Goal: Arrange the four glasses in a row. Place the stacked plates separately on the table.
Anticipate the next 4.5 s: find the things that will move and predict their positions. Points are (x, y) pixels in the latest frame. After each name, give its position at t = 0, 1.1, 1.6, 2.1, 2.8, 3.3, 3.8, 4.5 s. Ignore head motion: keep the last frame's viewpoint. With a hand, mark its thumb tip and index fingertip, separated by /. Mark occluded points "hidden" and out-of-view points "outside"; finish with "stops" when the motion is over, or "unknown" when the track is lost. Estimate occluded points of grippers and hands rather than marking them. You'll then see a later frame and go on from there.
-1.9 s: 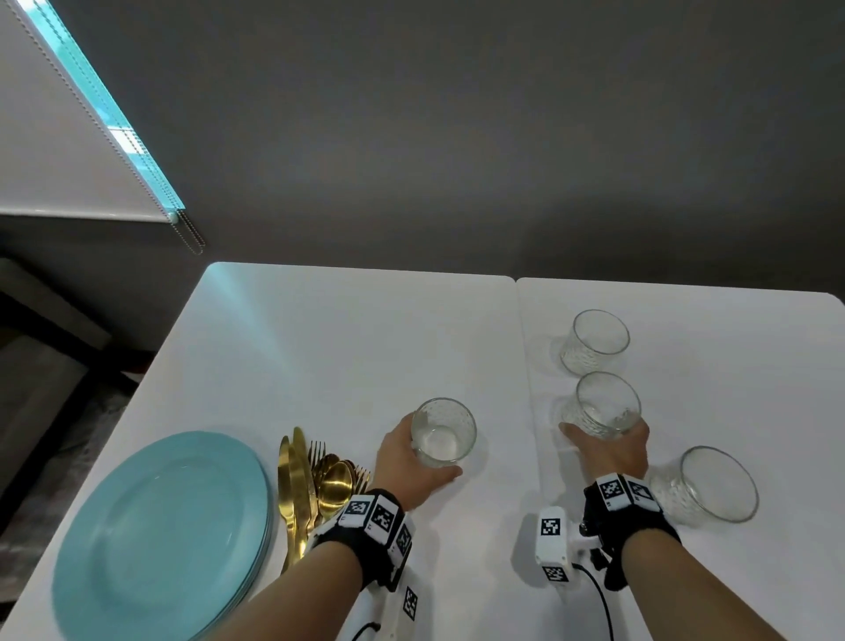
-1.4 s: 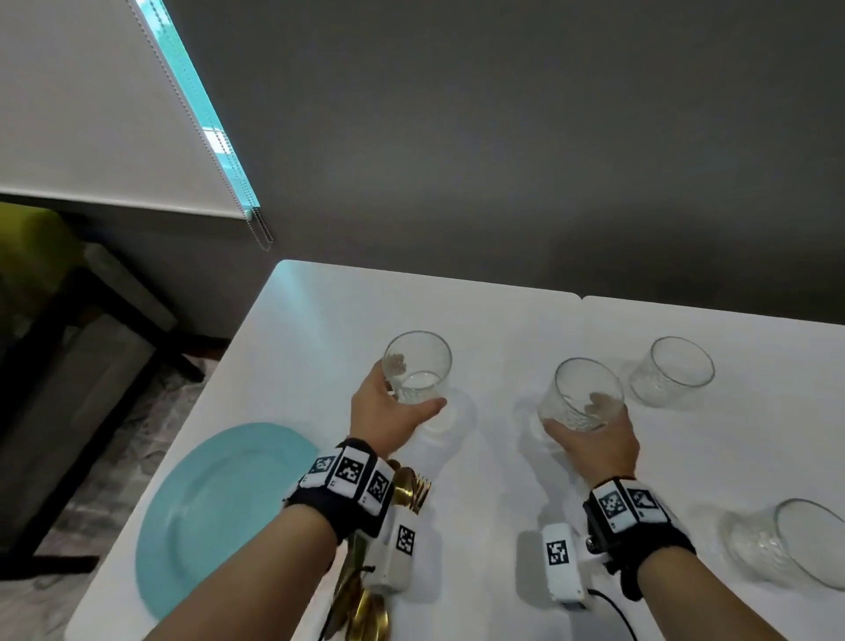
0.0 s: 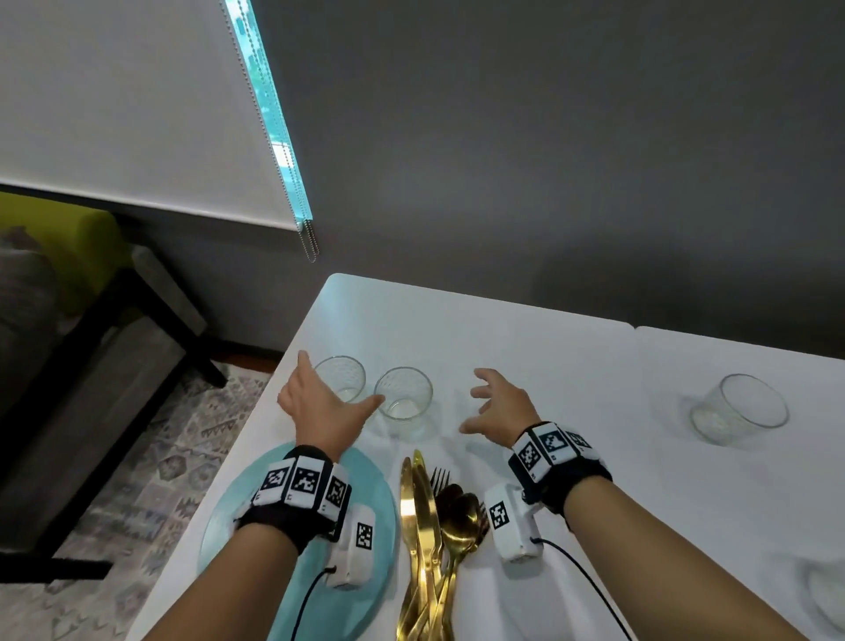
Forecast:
clear textured glass: (738, 408) (738, 408) (725, 405) (547, 400) (466, 428) (454, 416) stops
clear textured glass: (829, 591) (836, 588) (830, 500) (644, 424) (531, 436) (520, 442) (521, 428) (517, 434)
left hand: (381, 392)/(305, 354) (740, 452)/(671, 391) (749, 441)/(705, 389) (579, 436)/(536, 386) (496, 456)/(449, 412) (487, 440)/(433, 430) (438, 452)/(404, 429) (238, 534)/(224, 543)
right hand: (459, 429)/(474, 372) (812, 595)/outside (811, 511)/outside (630, 459)/(658, 420) (518, 480)/(539, 432) (510, 486)/(527, 428) (515, 473)/(535, 431) (466, 526)/(487, 519)

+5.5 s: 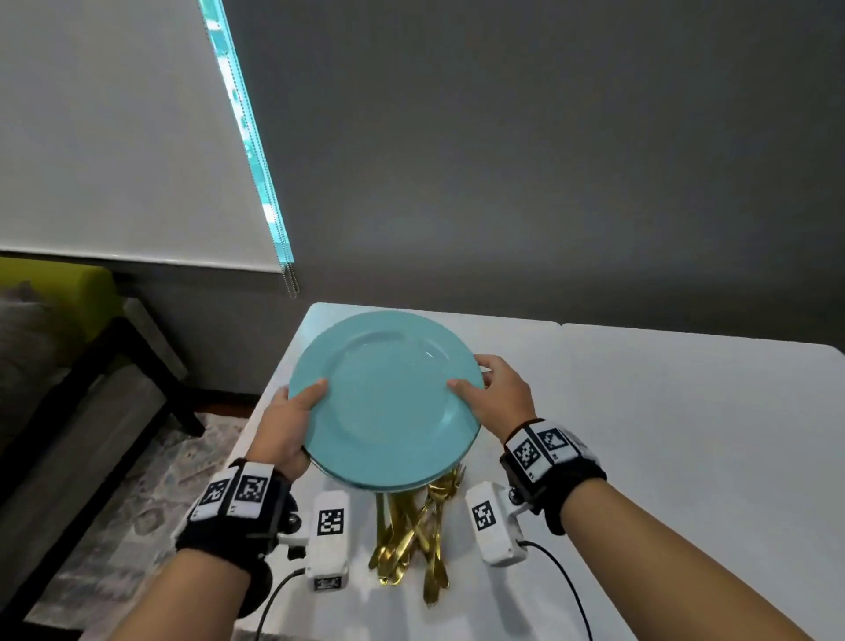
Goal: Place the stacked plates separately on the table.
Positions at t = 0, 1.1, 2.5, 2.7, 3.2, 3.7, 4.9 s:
turquoise plate: (387, 397) (760, 383) (792, 394) stops
turquoise plate: hidden (647, 351) (673, 358) (675, 359) (684, 371) (646, 379) (641, 365)
left hand: (328, 384)/(326, 378) (584, 326)/(570, 342) (608, 333)/(595, 347) (610, 334)/(596, 349) (605, 345)/(596, 360) (571, 348)/(563, 369) (506, 323)/(497, 333)
right hand: (451, 378)/(470, 359) outside/(828, 405) (840, 395)/(843, 412) (833, 393)/(834, 416) (716, 362)/(710, 374) (679, 378)/(685, 375) (665, 388)/(655, 382)

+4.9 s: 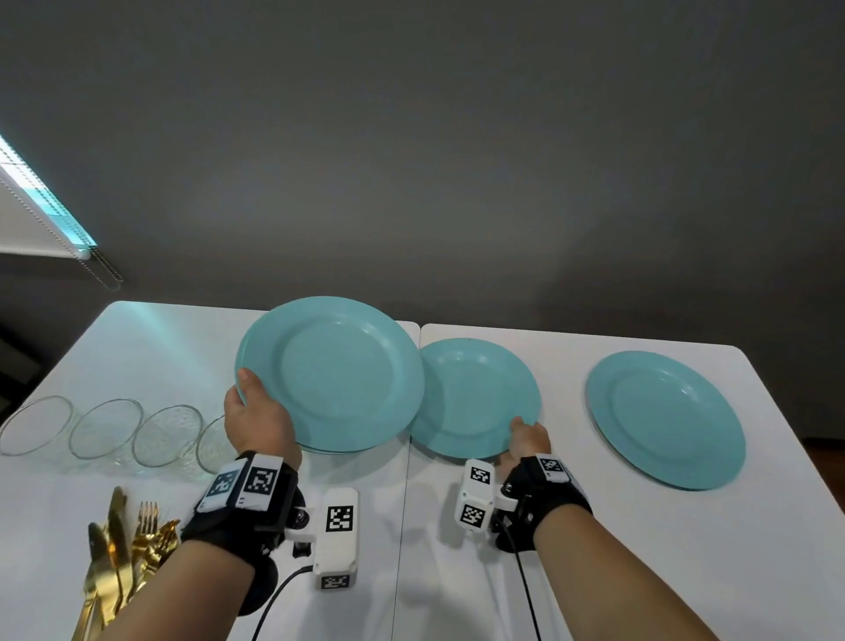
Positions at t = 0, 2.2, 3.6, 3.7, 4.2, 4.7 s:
turquoise plate: (330, 373) (434, 403) outside outside outside outside
left hand: (240, 369)/(258, 372) (353, 391)/(361, 391) (371, 619)/(372, 609) (374, 626)/(373, 615) (378, 630)/(383, 618) (353, 620)/(366, 610)
right hand: (509, 421)/(504, 409) (623, 459)/(616, 458) outside outside outside outside

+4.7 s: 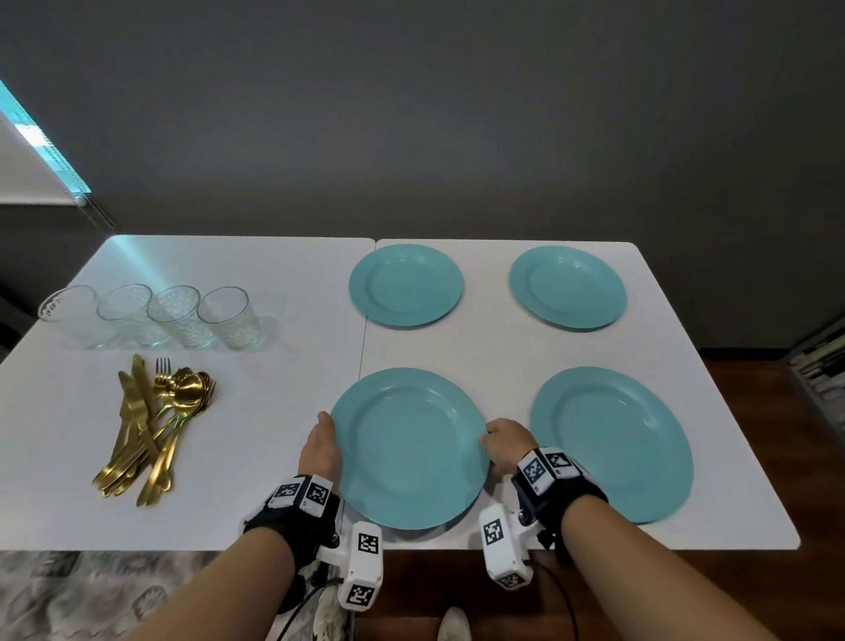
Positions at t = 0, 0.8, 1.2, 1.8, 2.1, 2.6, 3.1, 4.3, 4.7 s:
turquoise plate: (611, 443) (611, 443) (611, 443) (608, 444) (608, 444) (610, 445) (604, 420) stops
turquoise plate: (409, 448) (404, 449) (402, 441) (404, 443) (404, 443) (404, 443) (408, 427) stops
left hand: (322, 404)/(336, 424) (329, 438)/(333, 428) (324, 431)/(327, 423) (335, 414)/(334, 395) (337, 411)/(338, 392) (336, 414)/(337, 394) (339, 374)/(328, 366) (364, 307)/(356, 297) (365, 309)/(361, 299)
right hand: (482, 443)/(472, 449) (483, 449)/(472, 442) (477, 448)/(470, 443) (671, 488)/(704, 479) (644, 516)/(663, 491) (637, 512)/(649, 498) (642, 449)/(664, 452) (441, 319)/(439, 311) (515, 311)/(512, 309)

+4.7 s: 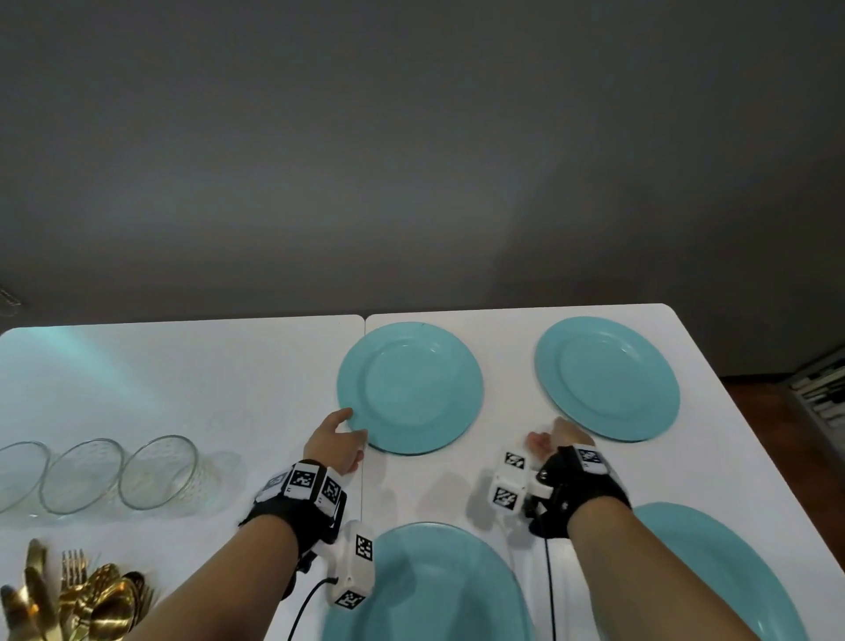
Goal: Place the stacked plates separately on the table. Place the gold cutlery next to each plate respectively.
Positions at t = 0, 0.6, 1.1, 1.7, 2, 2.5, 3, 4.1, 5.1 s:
bunch of gold cutlery: (73, 603) (73, 603) (73, 603) (148, 613) (146, 601) (155, 585) (157, 582) (159, 585) (232, 608)
left hand: (360, 432)/(352, 410) (356, 440)/(346, 418) (171, 529)/(173, 516) outside outside outside outside outside outside
right hand: (553, 423)/(553, 426) (606, 431)/(591, 432) (334, 447)/(333, 454) outside outside outside outside outside outside

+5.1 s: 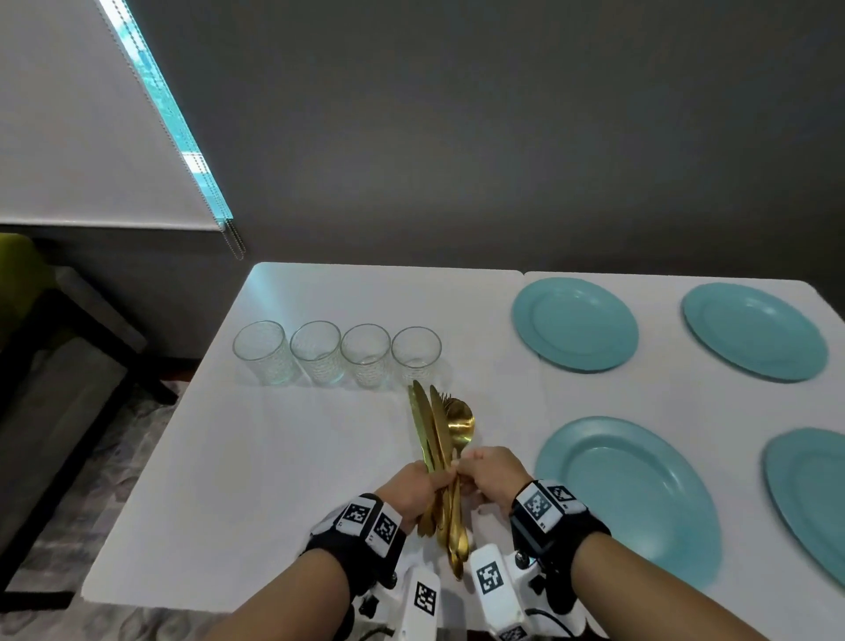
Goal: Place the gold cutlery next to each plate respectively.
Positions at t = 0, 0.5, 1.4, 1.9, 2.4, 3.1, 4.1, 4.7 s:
bunch of gold cutlery: (442, 469) (509, 464) (630, 442) (621, 447) (569, 446) (464, 418) (460, 427) (504, 419)
gold knife: hidden hidden hidden hidden hidden (520, 475) (511, 508) (517, 534)
left hand: (459, 462)/(461, 494) (517, 472)/(529, 491) (621, 449)/(630, 452) (615, 454)/(622, 459) (572, 449)/(573, 463) (467, 432)/(468, 435) (466, 442)/(465, 442) (508, 433)/(509, 441)
right hand: (450, 465)/(455, 476) (514, 457)/(514, 470) (740, 515)/(748, 523) (658, 477)/(658, 471) (561, 473)/(573, 468) (527, 507)/(528, 496) (514, 517)/(524, 513) (653, 463)/(665, 473)

